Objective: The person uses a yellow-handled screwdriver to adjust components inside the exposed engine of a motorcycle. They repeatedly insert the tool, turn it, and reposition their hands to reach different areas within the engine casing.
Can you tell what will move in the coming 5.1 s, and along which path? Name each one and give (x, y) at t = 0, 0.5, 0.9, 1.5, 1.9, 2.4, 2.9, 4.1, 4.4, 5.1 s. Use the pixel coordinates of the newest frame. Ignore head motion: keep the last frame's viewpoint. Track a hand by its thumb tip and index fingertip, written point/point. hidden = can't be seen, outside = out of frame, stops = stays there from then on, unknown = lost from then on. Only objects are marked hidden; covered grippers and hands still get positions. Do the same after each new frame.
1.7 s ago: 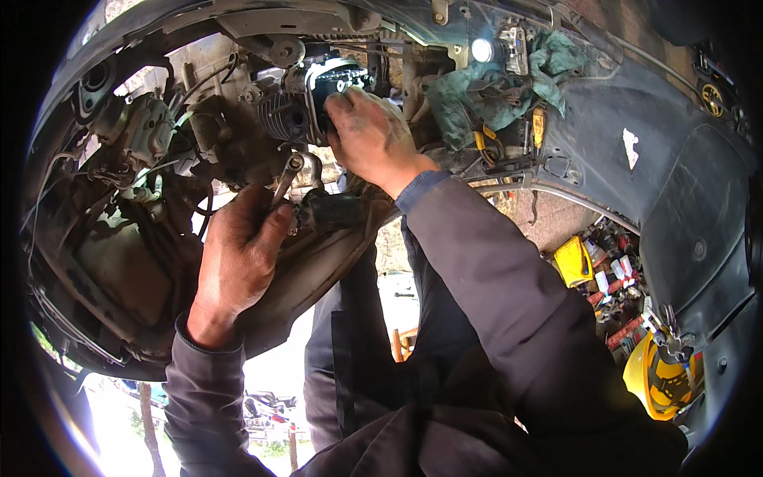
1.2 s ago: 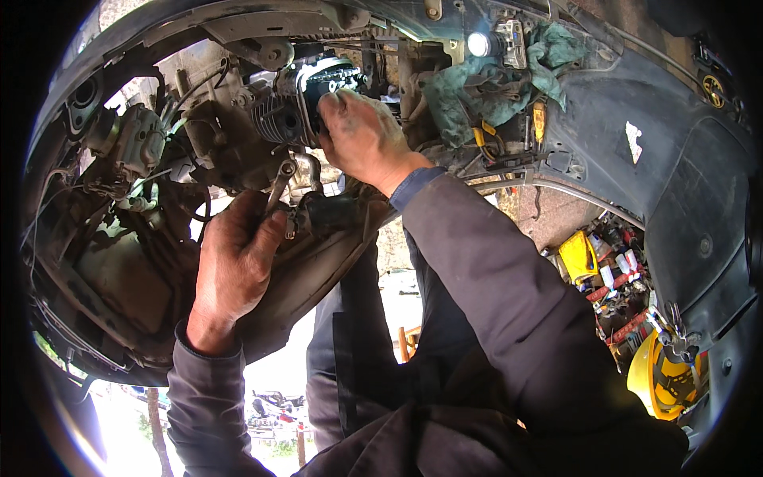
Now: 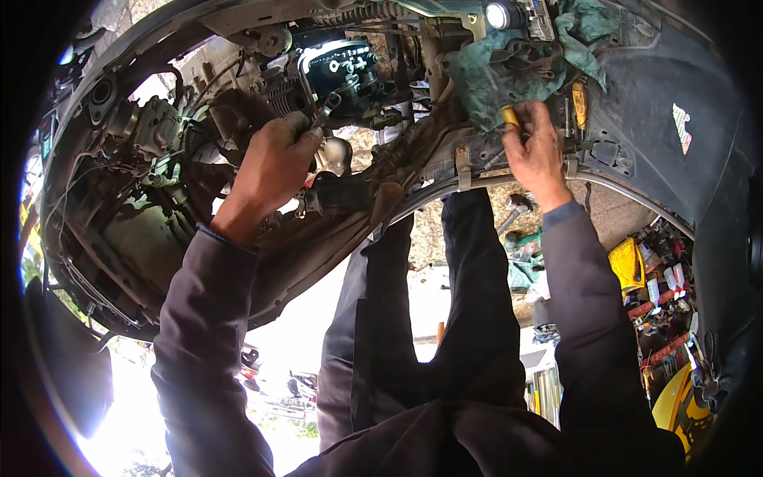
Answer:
metal ring wrench: (312, 129) (307, 115) (308, 118) (330, 130) (314, 106) (317, 93) (312, 93) (319, 83) (321, 91) (317, 111)
yellow-handled needle-nose pliers: (510, 116) (391, 118) (388, 126) (379, 143) (508, 123) (506, 126) (508, 124) (517, 122) stops
left hand: (315, 133)/(310, 143) (305, 115)/(296, 120) (309, 122)/(301, 129) (339, 130)/(349, 142) (327, 113)/(319, 98) (328, 99)/(321, 95) (322, 102)/(315, 100) (326, 105)/(323, 96) (325, 113)/(323, 102) (316, 128)/(328, 128)
right hand: (506, 125)/(518, 112) (411, 145)/(413, 130) (404, 157)/(406, 134) (400, 165)/(408, 148) (502, 144)/(516, 137) (502, 145)/(514, 139) (504, 143)/(516, 138) (344, 106)/(349, 90) (340, 113)/(341, 90) (331, 111)/(346, 92)

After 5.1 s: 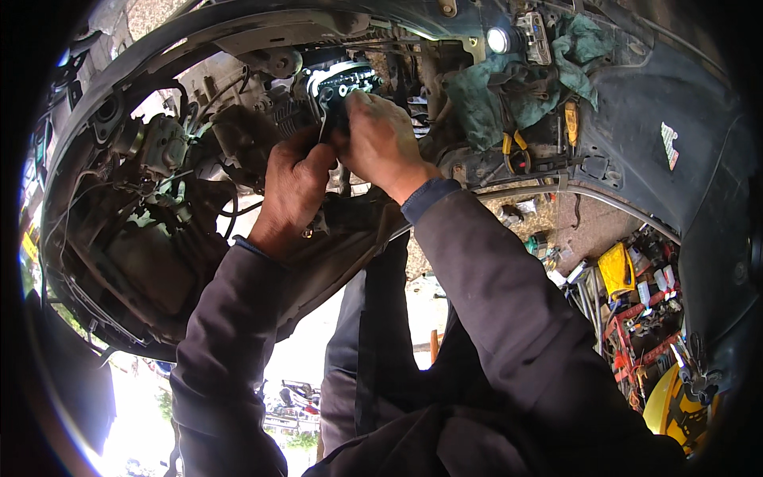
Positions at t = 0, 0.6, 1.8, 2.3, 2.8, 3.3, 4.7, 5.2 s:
metal ring wrench: (324, 134) (120, 288) hidden hidden hidden hidden hidden (323, 153)
left hand: (324, 151)/(334, 149) (156, 300)/(145, 273) (160, 325)/(148, 327) (172, 333)/(153, 325) (166, 370)/(159, 344) (166, 370)/(157, 339) (144, 336)/(131, 316) (325, 164)/(318, 173)
right hand: (336, 132)/(351, 114) (352, 131)/(351, 109) (359, 115)/(357, 99) (361, 114)/(358, 101) (367, 113)/(364, 100) (358, 111)/(359, 96) (497, 132)/(513, 107) (509, 143)/(523, 117)

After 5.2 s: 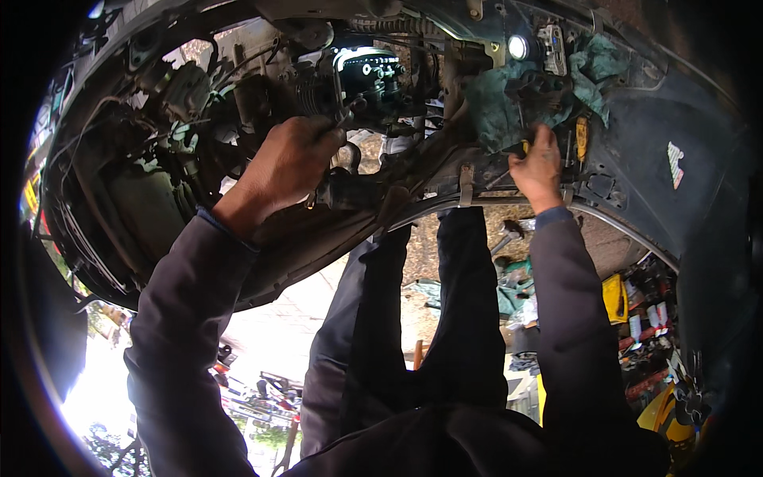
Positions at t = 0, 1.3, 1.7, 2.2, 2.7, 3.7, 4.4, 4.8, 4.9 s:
metal ring wrench: (339, 126) (342, 109) (341, 109) (349, 122) (344, 117) hidden (293, 197) stops
yellow-handled needle-nose pliers: (526, 144) (405, 136) (401, 136) (393, 141) (390, 141) (360, 187) (320, 247) stops
left hand: (339, 135)/(330, 145) (348, 110)/(338, 124) (348, 110)/(339, 125) (355, 123)/(362, 136) (348, 121)/(340, 132) (333, 130)/(343, 138) (299, 193)/(324, 190) stops
right hand: (519, 150)/(535, 127) (419, 160)/(420, 147) (412, 157)/(418, 149) (405, 166)/(411, 154) (395, 175)/(404, 158) (364, 197)/(391, 184) (367, 101)/(367, 94) (368, 99)/(367, 90) (370, 101)/(372, 91)

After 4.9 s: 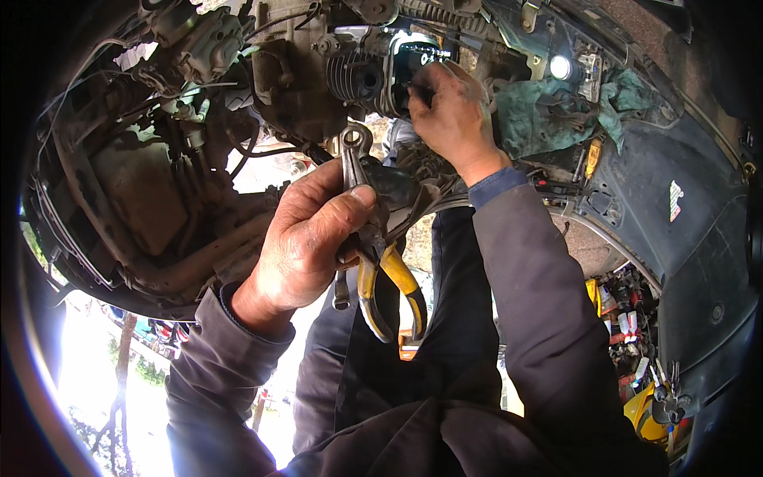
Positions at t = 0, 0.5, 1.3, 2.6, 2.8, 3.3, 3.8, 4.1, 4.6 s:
metal ring wrench: (349, 191) (351, 191) (353, 189) (365, 137) (363, 135) (362, 139) stops
yellow-handled needle-nose pliers: (379, 256) (379, 255) (380, 254) (458, 153) (451, 145) (443, 133) stops
left hand: (363, 192)/(385, 190) (365, 193)/(385, 190) (365, 193)/(387, 190) (391, 106)/(392, 125) (393, 102)/(395, 122) (394, 101)/(392, 122) (396, 101)/(391, 123) stops
right hand: (414, 92)/(418, 81) (413, 92)/(418, 82) (409, 99)/(414, 86) (462, 185)/(468, 175) (456, 176)/(462, 158) (452, 171)/(459, 145) (454, 168)/(461, 143) (454, 164)/(459, 153) (459, 159)/(461, 152)

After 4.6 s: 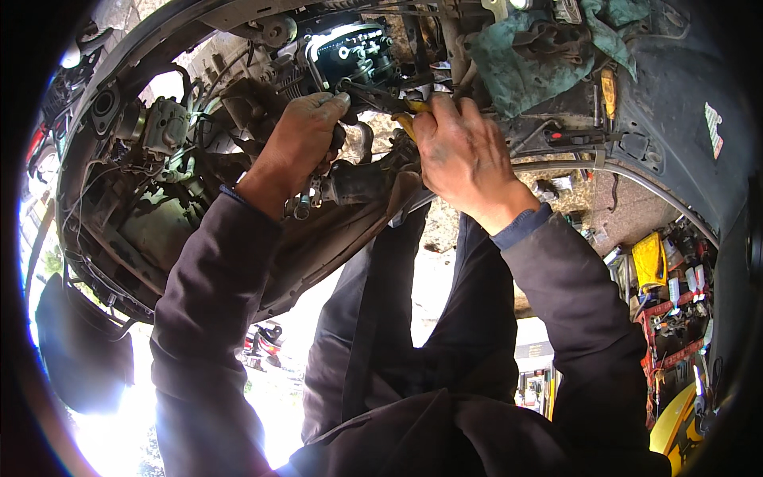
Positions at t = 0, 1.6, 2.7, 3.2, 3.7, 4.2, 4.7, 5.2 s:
metal ring wrench: (325, 151) (343, 155) (292, 196) (293, 197) (301, 194) (354, 165) (344, 155) (346, 153)
yellow-handled needle-nose pliers: (405, 113) (387, 130) (331, 213) (335, 216) (342, 212) (406, 151) (407, 122) (400, 124)
left hand: (346, 95)/(349, 120) (352, 104)/(365, 118) (289, 143)/(305, 157) (295, 156)/(313, 158) (305, 148)/(321, 161) (364, 99)/(371, 127) (352, 100)/(364, 119) (350, 98)/(363, 116)
right hand: (430, 136)/(433, 128) (406, 169)/(411, 152) (361, 107)/(364, 86) (355, 92)/(352, 83) (355, 98)/(353, 84) (428, 182)/(431, 157) (430, 158)/(429, 137) (422, 166)/(420, 139)

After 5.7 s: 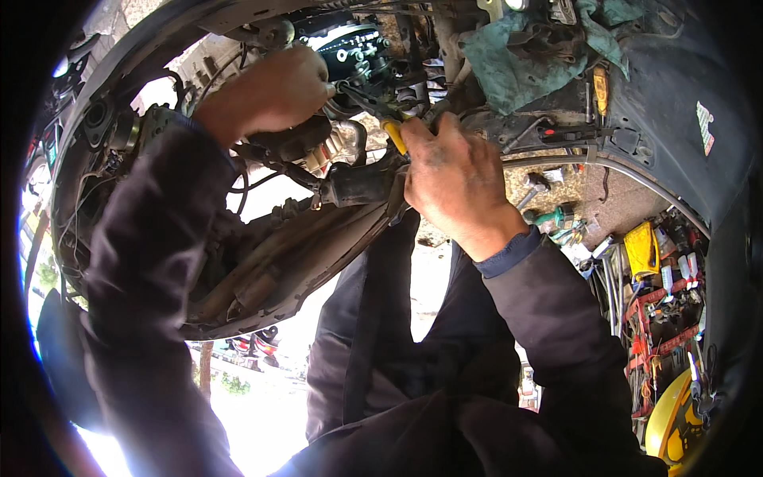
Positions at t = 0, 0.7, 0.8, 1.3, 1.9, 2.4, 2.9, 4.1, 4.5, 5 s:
metal ring wrench: (331, 89) (272, 179) (259, 188) (267, 196) hidden hidden hidden (328, 119) (329, 156) (310, 143)
yellow-handled needle-nose pliers: (391, 125) (352, 187) (336, 193) (343, 202) (434, 165) (443, 162) (435, 153) (398, 121) (398, 117) (401, 98)
left hand: (331, 85)/(313, 92) (292, 140)/(302, 150) (283, 155)/(288, 166) (290, 159)/(300, 171) (344, 89)/(334, 83) (343, 92)/(333, 87) (342, 90)/(328, 89) (338, 104)/(347, 120) (344, 101)/(349, 122) (340, 101)/(342, 121)
right hand: (419, 158)/(413, 133) (356, 136)/(373, 129) (347, 98)/(353, 82) (340, 118)/(356, 100) (433, 189)/(444, 156) (441, 188)/(455, 156) (434, 186)/(452, 162) (414, 157)/(415, 133) (419, 137)/(420, 132) (434, 107)/(424, 99)

